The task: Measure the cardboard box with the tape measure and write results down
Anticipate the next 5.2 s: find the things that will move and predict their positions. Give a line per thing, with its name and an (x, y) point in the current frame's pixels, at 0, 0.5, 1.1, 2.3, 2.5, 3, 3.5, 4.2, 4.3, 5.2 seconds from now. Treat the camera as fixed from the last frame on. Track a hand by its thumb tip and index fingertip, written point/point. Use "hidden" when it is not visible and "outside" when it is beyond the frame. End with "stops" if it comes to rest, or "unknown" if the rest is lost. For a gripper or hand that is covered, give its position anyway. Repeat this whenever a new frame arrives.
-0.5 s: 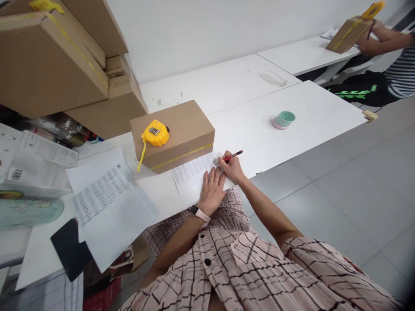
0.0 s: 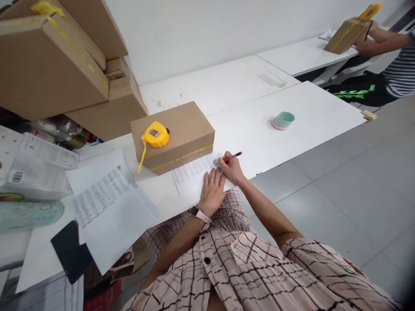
yellow tape measure: (156, 135) (156, 135) (156, 135) (111, 138) (112, 141) (113, 141) (177, 178) (182, 174) (176, 176) (120, 154)
right hand: (219, 159)/(224, 164) (222, 156)/(225, 161) (231, 153)/(225, 144) (210, 112)/(214, 114) (201, 120)/(206, 122) (202, 117)/(208, 125) (164, 106)/(169, 110) (167, 112)/(169, 116) unknown

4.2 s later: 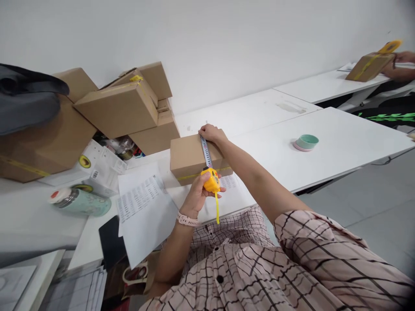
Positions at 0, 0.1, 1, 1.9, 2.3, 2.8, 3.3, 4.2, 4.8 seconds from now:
cardboard box with yellow tape: (199, 158) (199, 158) (202, 148) (198, 146) (197, 147) (196, 151) (202, 158) (218, 154) (218, 154)
yellow tape measure: (210, 181) (206, 181) (166, 161) (221, 190) (222, 190) (212, 208) (212, 209) (210, 207) (190, 150)
left hand: (210, 172)/(215, 173) (205, 175)/(209, 173) (170, 159)/(165, 152) (229, 192)/(222, 181) (231, 193)/(222, 182) (221, 216)/(210, 198) (221, 218)/(211, 199) (219, 215)/(200, 189) (196, 158)/(191, 143)

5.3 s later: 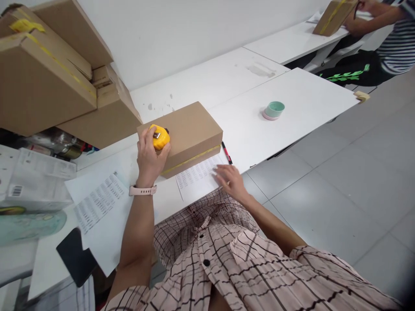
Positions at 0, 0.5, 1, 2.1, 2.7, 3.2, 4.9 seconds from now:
yellow tape measure: (160, 136) (160, 135) (151, 119) stops
red and black pen: (226, 153) (231, 146) (236, 151) (235, 155) (234, 154) (233, 155) (240, 138)
left hand: (168, 146)/(157, 126) (170, 144)/(158, 125) (181, 194)/(174, 185) (201, 198)/(186, 184) (202, 197)/(193, 183) (201, 196)/(193, 182) (177, 175)/(154, 159)
right hand: (218, 175)/(215, 170) (230, 151)/(226, 145) (231, 154)/(232, 149) (228, 158)/(225, 156) (227, 157)/(224, 155) (226, 158)/(223, 155) (232, 138)/(229, 134)

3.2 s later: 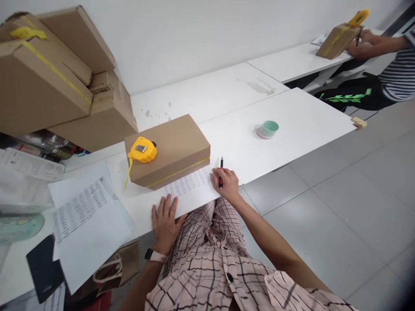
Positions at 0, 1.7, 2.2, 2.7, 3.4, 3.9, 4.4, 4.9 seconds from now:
cardboard box with yellow tape: (170, 151) (172, 151) (159, 125) (166, 133) stops
red and black pen: (221, 173) (227, 159) hidden hidden (218, 164) (214, 168) (216, 162) (215, 151)
paper sheet with columns of writing: (191, 189) (191, 189) (191, 189) (191, 189) (191, 189) (185, 180) (190, 177) (189, 168)
left hand: (184, 212)/(177, 197) (159, 190)/(139, 171) (144, 159)/(137, 145) (147, 169)/(136, 158) (159, 185)/(151, 178) (162, 187)/(158, 183) (167, 191)/(163, 187) (169, 190)/(169, 195)
right hand: (214, 175)/(212, 171) (219, 157)/(218, 151) (202, 121)/(196, 120) unknown

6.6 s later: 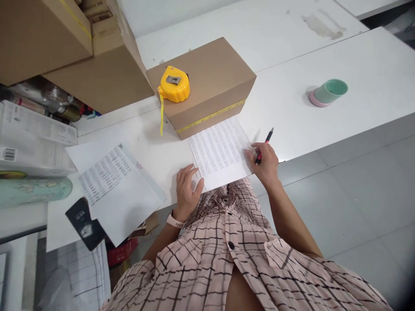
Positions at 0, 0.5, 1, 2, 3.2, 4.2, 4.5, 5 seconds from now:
red and black pen: (263, 147) (261, 157) (270, 159) (215, 176) (210, 174) stops
left hand: (202, 179)/(198, 169) (203, 184)/(197, 169) (207, 184)/(208, 174) (210, 191)/(209, 183) stops
right hand: (248, 151)/(251, 148) (248, 159)/(249, 155) (260, 152)/(258, 143) (208, 176)/(214, 179) stops

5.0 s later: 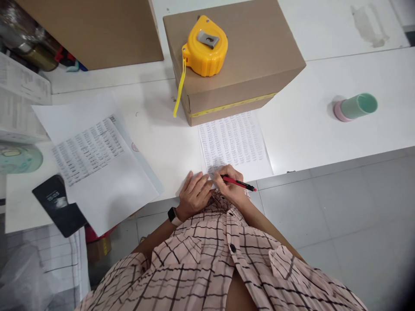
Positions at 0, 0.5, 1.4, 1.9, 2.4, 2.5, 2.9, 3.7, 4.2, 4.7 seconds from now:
cardboard box with yellow tape: (231, 60) (231, 60) (231, 60) (231, 60) (231, 60) (231, 60) (230, 66) (234, 80) (239, 82) (239, 82)
red and black pen: (237, 182) (236, 183) hidden (268, 200) (319, 143) (313, 133) stops
left hand: (212, 190)/(214, 182) (213, 189)/(214, 183) (213, 190)/(213, 183) (220, 194)/(228, 183) (215, 161)/(221, 147) (210, 108)/(187, 69) (187, 24)/(180, 23) (208, 82)/(191, 74) (209, 84)/(194, 79) (226, 72)/(210, 10)
right hand: (216, 173)/(223, 181) (216, 172)/(223, 180) (268, 152)/(257, 146) (219, 171)/(223, 172) (281, 135)/(276, 123) (285, 131)/(278, 118) (313, 48)/(281, 61) (312, 89)/(277, 87) (253, 128)/(260, 114) (338, 82)/(338, 65)

